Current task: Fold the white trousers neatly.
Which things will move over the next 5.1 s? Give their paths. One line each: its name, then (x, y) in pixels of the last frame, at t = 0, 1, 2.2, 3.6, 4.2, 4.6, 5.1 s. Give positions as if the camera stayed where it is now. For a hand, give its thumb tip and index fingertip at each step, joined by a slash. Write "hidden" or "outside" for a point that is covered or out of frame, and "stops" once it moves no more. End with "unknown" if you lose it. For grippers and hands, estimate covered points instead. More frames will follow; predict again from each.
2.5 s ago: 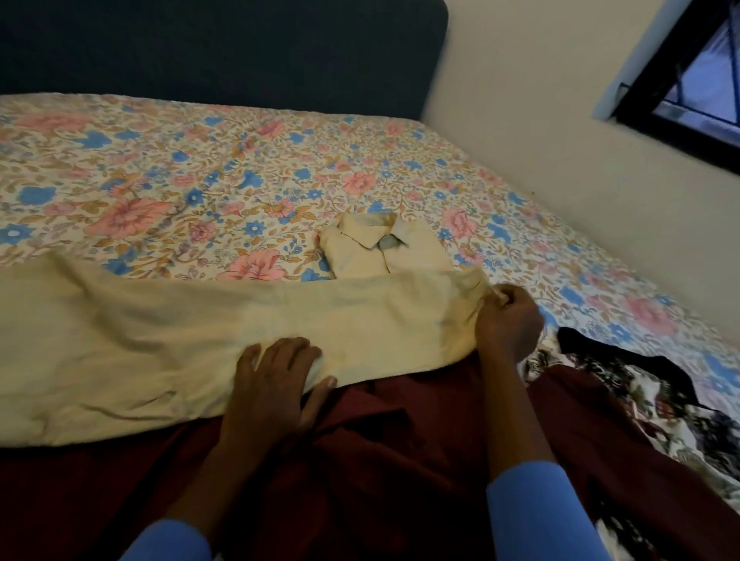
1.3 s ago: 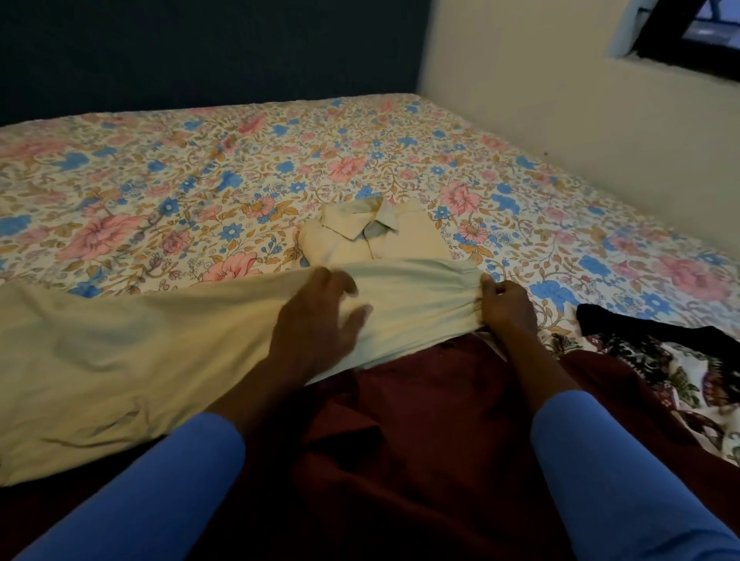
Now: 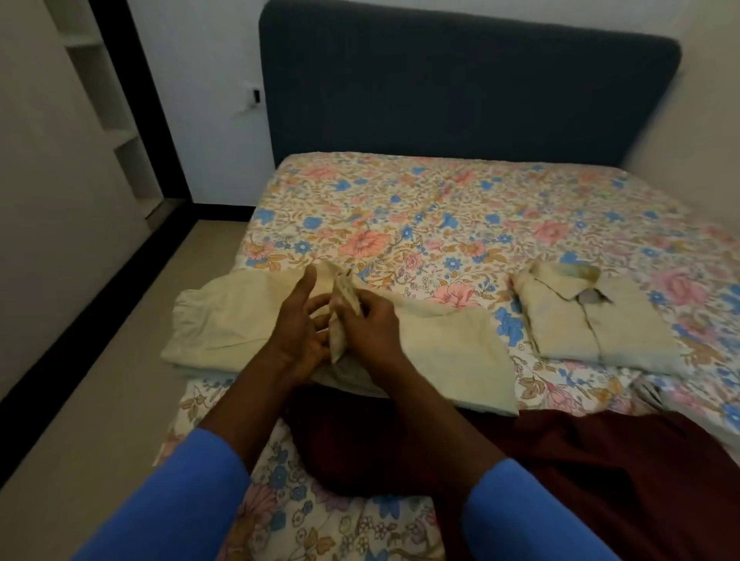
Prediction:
off-white trousers: (347, 335) (320, 328) (360, 319) (350, 342) (343, 332) (333, 329) (445, 253)
left hand: (325, 274)/(345, 298) (406, 362)/(406, 338) (261, 305)/(291, 310) (404, 271)/(392, 276) (307, 296)/(276, 294) (290, 336)/(273, 342) (382, 223)/(385, 209)
right hand: (332, 300)/(331, 296) (442, 350)/(450, 352) (297, 272)/(296, 285) (366, 364)/(390, 365) (384, 364)/(415, 356) (378, 351)/(377, 347) (478, 288)/(470, 274)

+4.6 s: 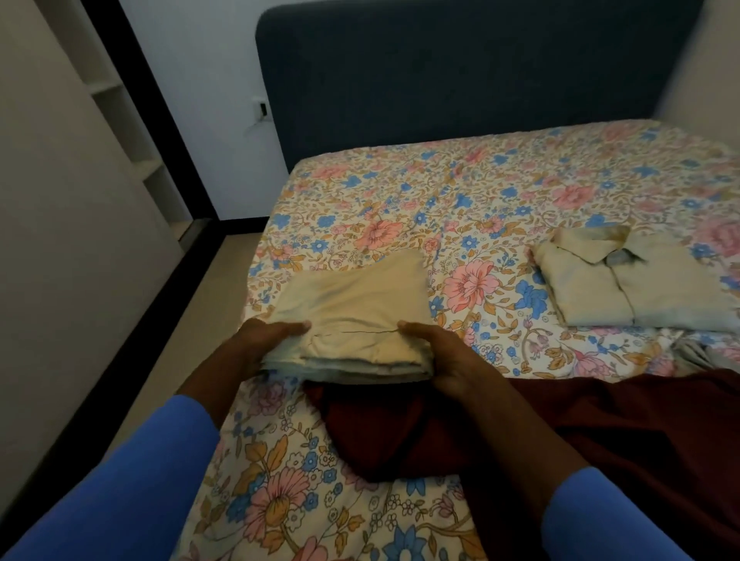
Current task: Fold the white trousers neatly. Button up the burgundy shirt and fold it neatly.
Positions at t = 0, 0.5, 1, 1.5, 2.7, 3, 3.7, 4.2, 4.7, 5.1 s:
off-white trousers: (349, 318) (450, 231) (493, 268) (488, 274) stops
burgundy shirt: (567, 445) (567, 445) (567, 445) (618, 526) (395, 420) (378, 422) (361, 462) (397, 428) (348, 438) (273, 438)
left hand: (308, 328)/(295, 335) (384, 207)/(387, 193) (491, 299)/(471, 272) (457, 420)/(443, 367) (284, 378)/(277, 367) (256, 379)/(244, 367) (281, 368)/(309, 379) (325, 382)/(323, 385) (285, 335)/(307, 347) (162, 148)/(214, 153)
right hand: (393, 334)/(395, 331) (488, 259)/(479, 247) (494, 289)/(475, 286) (573, 477)/(569, 395) (343, 383)/(348, 362) (373, 367)/(379, 380) (285, 366)/(278, 368) (394, 303)/(409, 297) (297, 356)/(270, 355) (164, 179)/(89, 31)

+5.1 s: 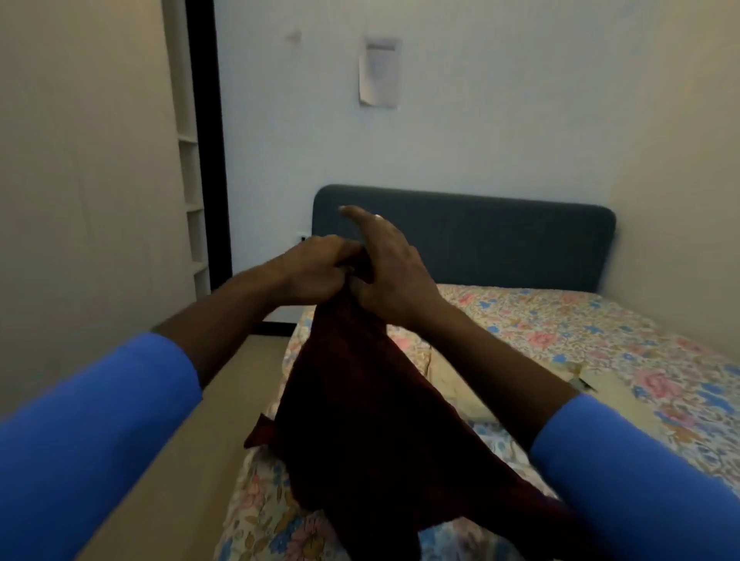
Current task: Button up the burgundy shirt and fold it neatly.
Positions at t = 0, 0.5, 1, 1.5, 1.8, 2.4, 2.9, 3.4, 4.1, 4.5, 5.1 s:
burgundy shirt: (370, 428) (440, 320) (395, 227) (389, 449) (383, 478) (383, 560) outside (382, 556) (382, 558) (384, 560) outside
left hand: (348, 267)/(366, 273) (398, 29)/(401, 34) outside (258, 300)/(245, 313) (337, 329)/(324, 301) (378, 497)/(375, 487) (361, 519)/(351, 505) (372, 434)/(376, 422) (401, 455)/(399, 444) stops
right hand: (352, 280)/(343, 225) outside outside (523, 298)/(549, 303) (453, 348)/(462, 349) (391, 470)/(398, 467) (411, 461)/(412, 467) (399, 455)/(407, 461) (403, 461)/(409, 456) stops

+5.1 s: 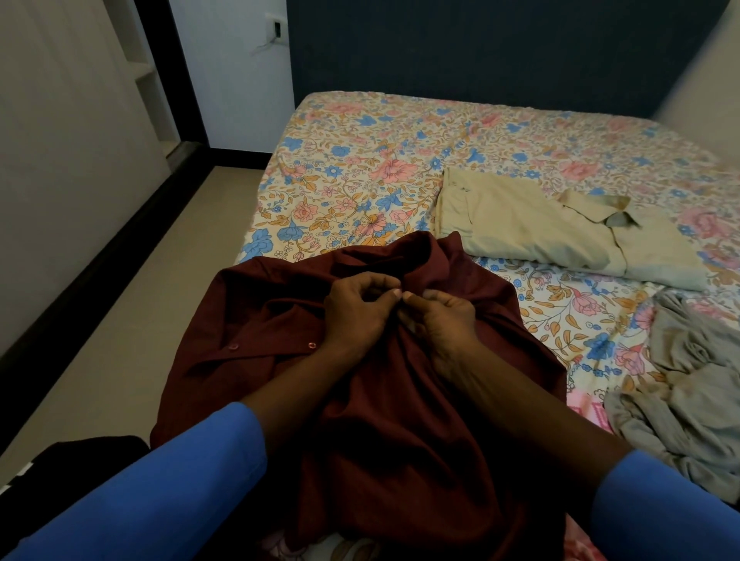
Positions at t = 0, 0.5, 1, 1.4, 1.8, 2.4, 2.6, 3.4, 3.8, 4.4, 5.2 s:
burgundy shirt: (372, 396) (371, 396) (370, 394) (372, 395) (375, 399) (379, 402) (383, 401) (381, 400) (373, 390) (375, 386) (373, 372)
left hand: (396, 291)/(397, 285) (391, 298)/(394, 280) (384, 297)/(386, 269) (400, 290)/(395, 266) (408, 299)/(405, 280) (417, 288)/(414, 276) (424, 290)/(423, 278) (426, 275)/(425, 273) (405, 264)/(397, 253) (393, 239)/(392, 224) (381, 310)/(377, 310)
right hand: (403, 300)/(409, 300) (398, 299)/(400, 307) (398, 293)/(405, 304) (409, 284)/(414, 287) (420, 293)/(419, 295) (424, 285)/(429, 290) (436, 283)/(437, 285) (436, 271)/(437, 267) (416, 258)/(410, 245) (404, 251)/(410, 234) (421, 301)/(419, 300)

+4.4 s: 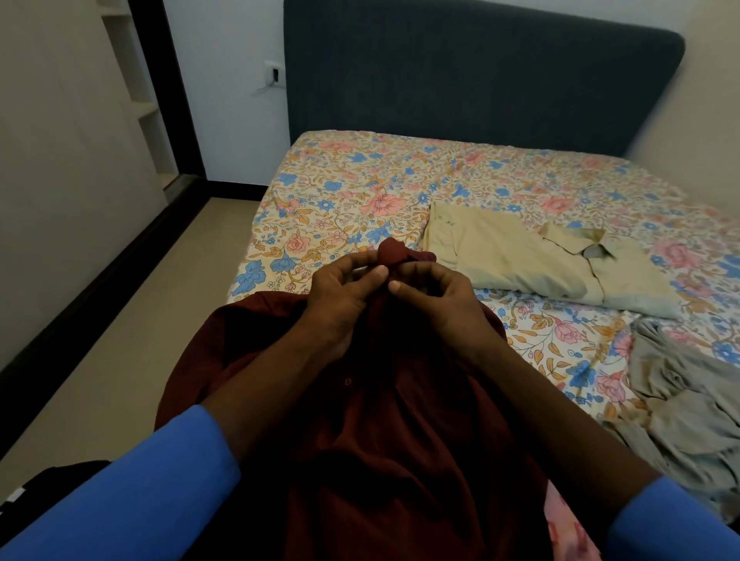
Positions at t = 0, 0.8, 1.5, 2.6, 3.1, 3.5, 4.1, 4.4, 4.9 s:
left hand: (381, 272)/(379, 258) (371, 340)/(367, 339) (389, 289)/(377, 292) (355, 282)/(351, 280) (384, 307)/(382, 305) (374, 330)/(375, 328) (376, 327)/(374, 321) stops
right hand: (391, 284)/(397, 268) (409, 331)/(406, 330) (411, 332)/(402, 324) (410, 333)/(395, 313) (403, 321)/(399, 324) (388, 335)/(388, 335) (383, 339)/(382, 332) stops

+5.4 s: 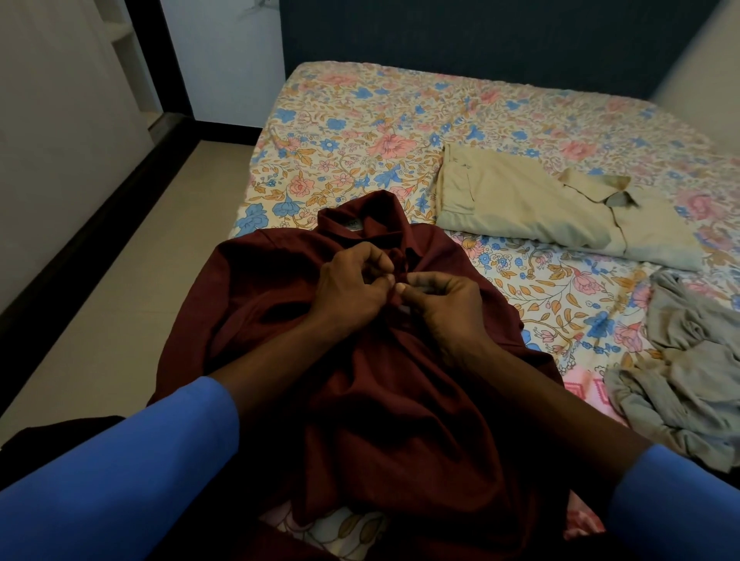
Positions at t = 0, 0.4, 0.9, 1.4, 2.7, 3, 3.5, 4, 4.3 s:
burgundy shirt: (368, 364) (370, 362) (368, 362) (368, 364) (368, 362) (371, 364) (366, 366) (357, 332) (353, 322)
left hand: (388, 280)/(390, 271) (392, 287)/(395, 266) (387, 277)/(386, 258) (393, 277)/(391, 265) (398, 250)/(396, 246) (405, 277)/(404, 263) (397, 195)/(388, 209) (406, 171)/(384, 189) (405, 137)/(352, 152)
right hand: (402, 289)/(406, 283) (414, 286)/(410, 278) (408, 275)/(403, 268) (417, 275)/(405, 268) (425, 261)/(408, 244) (421, 261)/(417, 265) (405, 268)/(415, 278) (412, 273)/(412, 273) (404, 272)/(406, 242)

